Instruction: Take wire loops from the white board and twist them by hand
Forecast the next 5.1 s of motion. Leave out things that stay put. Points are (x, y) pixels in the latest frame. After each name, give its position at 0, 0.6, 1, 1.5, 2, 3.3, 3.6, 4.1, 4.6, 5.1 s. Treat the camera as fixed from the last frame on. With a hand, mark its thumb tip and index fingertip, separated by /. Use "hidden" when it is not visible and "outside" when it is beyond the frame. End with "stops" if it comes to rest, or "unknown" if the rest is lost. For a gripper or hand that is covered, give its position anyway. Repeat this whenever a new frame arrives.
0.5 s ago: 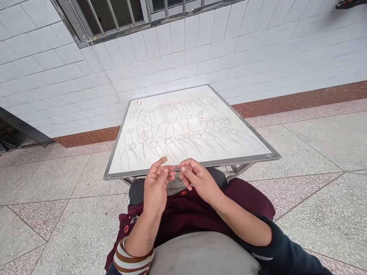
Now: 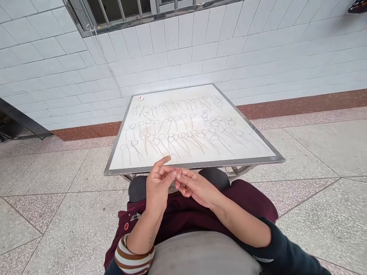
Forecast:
thin wire loop with tails: (177, 173) (178, 171) (177, 170) (175, 171) (174, 169) (158, 175) (171, 173) (171, 174) (171, 176) (171, 178)
left hand: (177, 171)/(170, 158) (173, 171)/(171, 161) (176, 174)/(169, 161) (174, 171)/(168, 161) (173, 170)/(167, 161) (152, 164)/(144, 155) (170, 169)/(165, 160) (170, 169)/(168, 162) (173, 173)/(167, 159) (172, 172)/(165, 160)
right hand: (176, 173)/(176, 180) (185, 168)/(180, 169) (178, 173)/(177, 174) (177, 174)/(177, 175) (177, 174)/(176, 176) (183, 166)/(182, 172) (171, 176)/(173, 180) (173, 177)/(170, 178) (173, 179)/(171, 181) (171, 182)/(172, 185)

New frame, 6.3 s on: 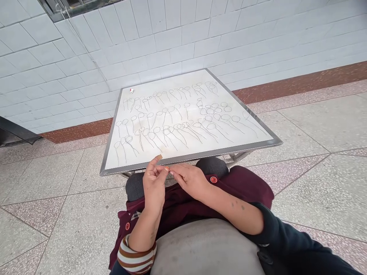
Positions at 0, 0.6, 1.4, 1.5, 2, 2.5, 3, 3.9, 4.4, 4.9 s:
thin wire loop with tails: (169, 170) (170, 171) (171, 169) (172, 169) (170, 170) (167, 169) (162, 170) (161, 173) (180, 170) (176, 173)
left hand: (168, 167)/(160, 156) (169, 168)/(161, 157) (169, 165)/(157, 152) (174, 168)/(157, 150) (167, 165)/(156, 152) (164, 165)/(155, 152) (160, 164)/(149, 152) (160, 167)/(148, 149) (172, 171)/(168, 154) (171, 166)/(163, 153)
right hand: (173, 172)/(169, 175) (177, 175)/(164, 172) (178, 173)/(169, 170) (178, 171)/(169, 168) (175, 176)/(166, 171) (173, 177)/(163, 172) (173, 180)/(162, 174) (176, 178)/(168, 170) (180, 161)/(175, 160) (179, 163)/(175, 163)

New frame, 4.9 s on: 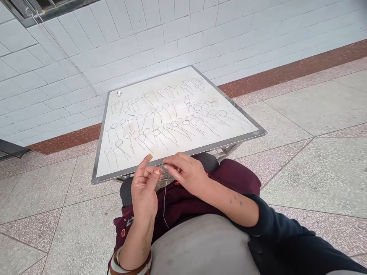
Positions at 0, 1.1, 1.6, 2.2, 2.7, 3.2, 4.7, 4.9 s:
right hand: (167, 165)/(164, 165) (168, 167)/(165, 171) (168, 167)/(165, 171) (165, 169)/(160, 168) (166, 169)/(161, 171) (169, 169)/(162, 171) (166, 171)/(167, 176) (165, 174)/(165, 177)

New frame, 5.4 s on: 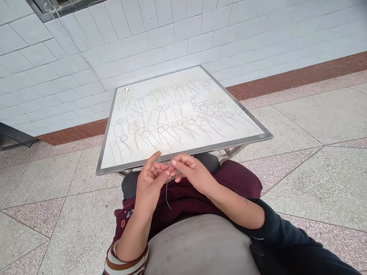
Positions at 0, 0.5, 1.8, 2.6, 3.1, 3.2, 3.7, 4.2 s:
left hand: (170, 169)/(160, 153) (169, 169)/(160, 154) (169, 168)/(160, 154) (169, 167)/(159, 152) (170, 171)/(160, 153) (168, 170)/(158, 153) (164, 169)/(153, 152) (163, 168)/(150, 150)
right hand: (172, 161)/(170, 166) (170, 167)/(168, 168) (170, 163)/(168, 167) (170, 164)/(164, 167) (167, 162)/(166, 163) (167, 162)/(166, 164) (163, 165)/(163, 167) (162, 164)/(160, 167)

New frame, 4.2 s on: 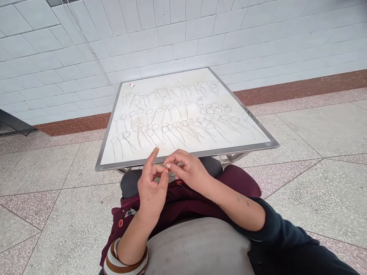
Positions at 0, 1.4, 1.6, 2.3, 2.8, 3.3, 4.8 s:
thin wire loop with tails: (167, 167) (168, 169) (169, 169) (168, 169) (169, 167) (166, 169) (149, 162)
left hand: (169, 169)/(156, 150) (167, 166)/(153, 151) (169, 167)/(154, 150) (169, 167)/(155, 152) (168, 165)/(152, 150) (165, 165)/(150, 151) (148, 161)/(136, 150)
right hand: (168, 165)/(166, 167) (170, 169)/(171, 176) (169, 170)/(171, 177) (167, 173)/(172, 178) (169, 169)/(173, 174) (168, 173)/(170, 176) (169, 184)/(168, 182)

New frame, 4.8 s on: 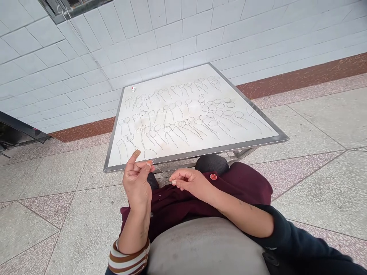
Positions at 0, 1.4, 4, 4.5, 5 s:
thin wire loop with tails: (151, 163) (182, 168) hidden hidden hidden
small thin wire loop: hidden hidden (204, 101) (177, 128) (176, 137)
left hand: (150, 161)/(139, 151) (179, 168)/(168, 155) unknown
right hand: (171, 183)/(171, 181) (181, 155)/(177, 157) (204, 100)/(205, 101) (180, 129)/(180, 130) (179, 140)/(177, 138)

